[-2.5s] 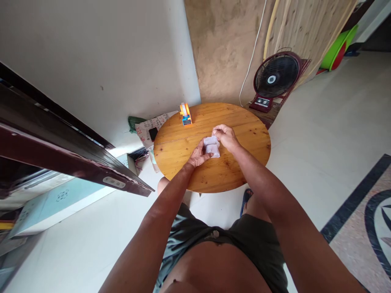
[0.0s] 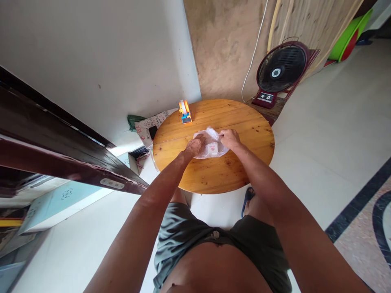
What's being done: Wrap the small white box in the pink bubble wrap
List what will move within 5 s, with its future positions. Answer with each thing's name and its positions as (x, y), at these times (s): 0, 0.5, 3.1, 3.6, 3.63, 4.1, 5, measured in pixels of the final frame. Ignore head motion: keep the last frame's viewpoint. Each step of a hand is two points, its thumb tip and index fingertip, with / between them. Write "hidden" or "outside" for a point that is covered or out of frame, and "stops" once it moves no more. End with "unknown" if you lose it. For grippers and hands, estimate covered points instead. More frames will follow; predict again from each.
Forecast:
right hand: (219, 136)/(218, 137) (221, 135)/(223, 136) (213, 139)/(212, 138) (212, 149)/(210, 143) unknown

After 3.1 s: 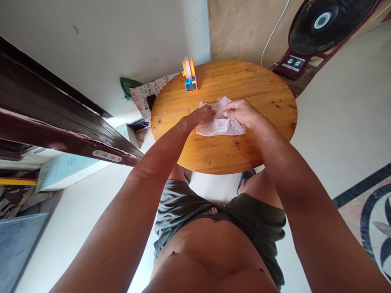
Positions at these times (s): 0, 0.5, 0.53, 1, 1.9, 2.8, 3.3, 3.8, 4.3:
pink bubble wrap: (221, 120) hidden hidden hidden (221, 128) stops
right hand: (223, 114)/(221, 112) (220, 125)/(219, 118) unknown

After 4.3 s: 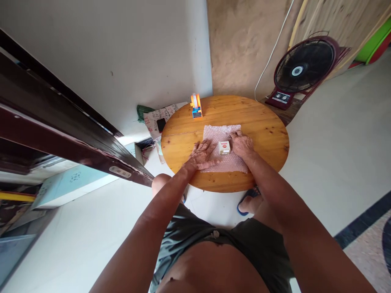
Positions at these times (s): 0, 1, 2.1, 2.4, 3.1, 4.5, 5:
right hand: (231, 139)/(230, 135) (233, 140)/(230, 137) (223, 152)/(219, 140) (221, 151)/(218, 139) (221, 152)/(218, 139) (229, 159)/(222, 156) (230, 147)/(225, 147)

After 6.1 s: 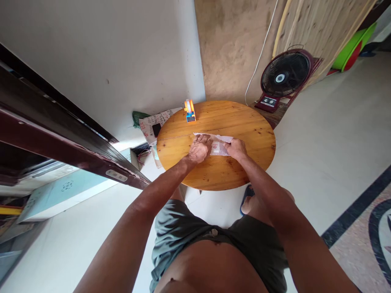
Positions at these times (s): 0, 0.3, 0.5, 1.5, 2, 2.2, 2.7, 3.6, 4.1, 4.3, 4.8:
pink bubble wrap: (216, 145) (215, 145) (215, 144) (214, 146) (214, 146) (215, 145) (213, 144) (211, 142) (209, 141) stops
left hand: (211, 146)/(213, 142) (218, 162)/(220, 151) (218, 160)/(220, 148) (218, 155)/(220, 155) (221, 156)/(221, 155) (222, 156)/(222, 152) (222, 157)/(222, 152) (218, 159)/(221, 147) (217, 157)/(223, 149) (215, 155)/(221, 148) (212, 144)/(218, 141)
right hand: (225, 144)/(225, 141) (225, 144)/(226, 142) (226, 143)/(227, 141) (233, 147)/(231, 147) (231, 146)/(229, 147) (230, 145)/(230, 148) (224, 143)/(224, 144) (221, 138)/(222, 142) (218, 138)/(220, 142) (218, 135)/(221, 143) (217, 143)/(214, 142)

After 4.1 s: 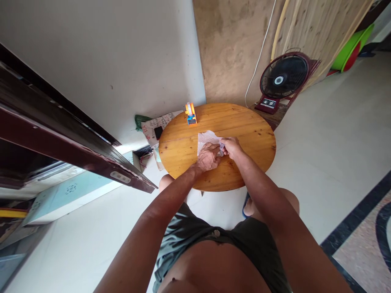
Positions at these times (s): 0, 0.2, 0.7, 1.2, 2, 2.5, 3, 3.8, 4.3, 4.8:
left hand: (218, 158)/(223, 151) (216, 156)/(222, 149) (213, 145)/(218, 142) unknown
right hand: (219, 139)/(221, 143) (218, 137)/(221, 144) (218, 145)/(215, 143) (215, 148)/(214, 146) (213, 150)/(211, 147) stops

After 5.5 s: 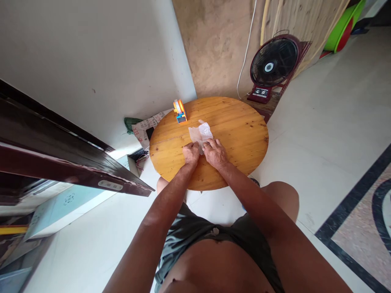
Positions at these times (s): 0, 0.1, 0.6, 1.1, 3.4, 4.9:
right hand: (203, 148)/(202, 145) (203, 148)/(202, 145) (205, 148)/(202, 145) (205, 148)/(204, 148) (205, 133)/(208, 127) (202, 139)/(206, 135)

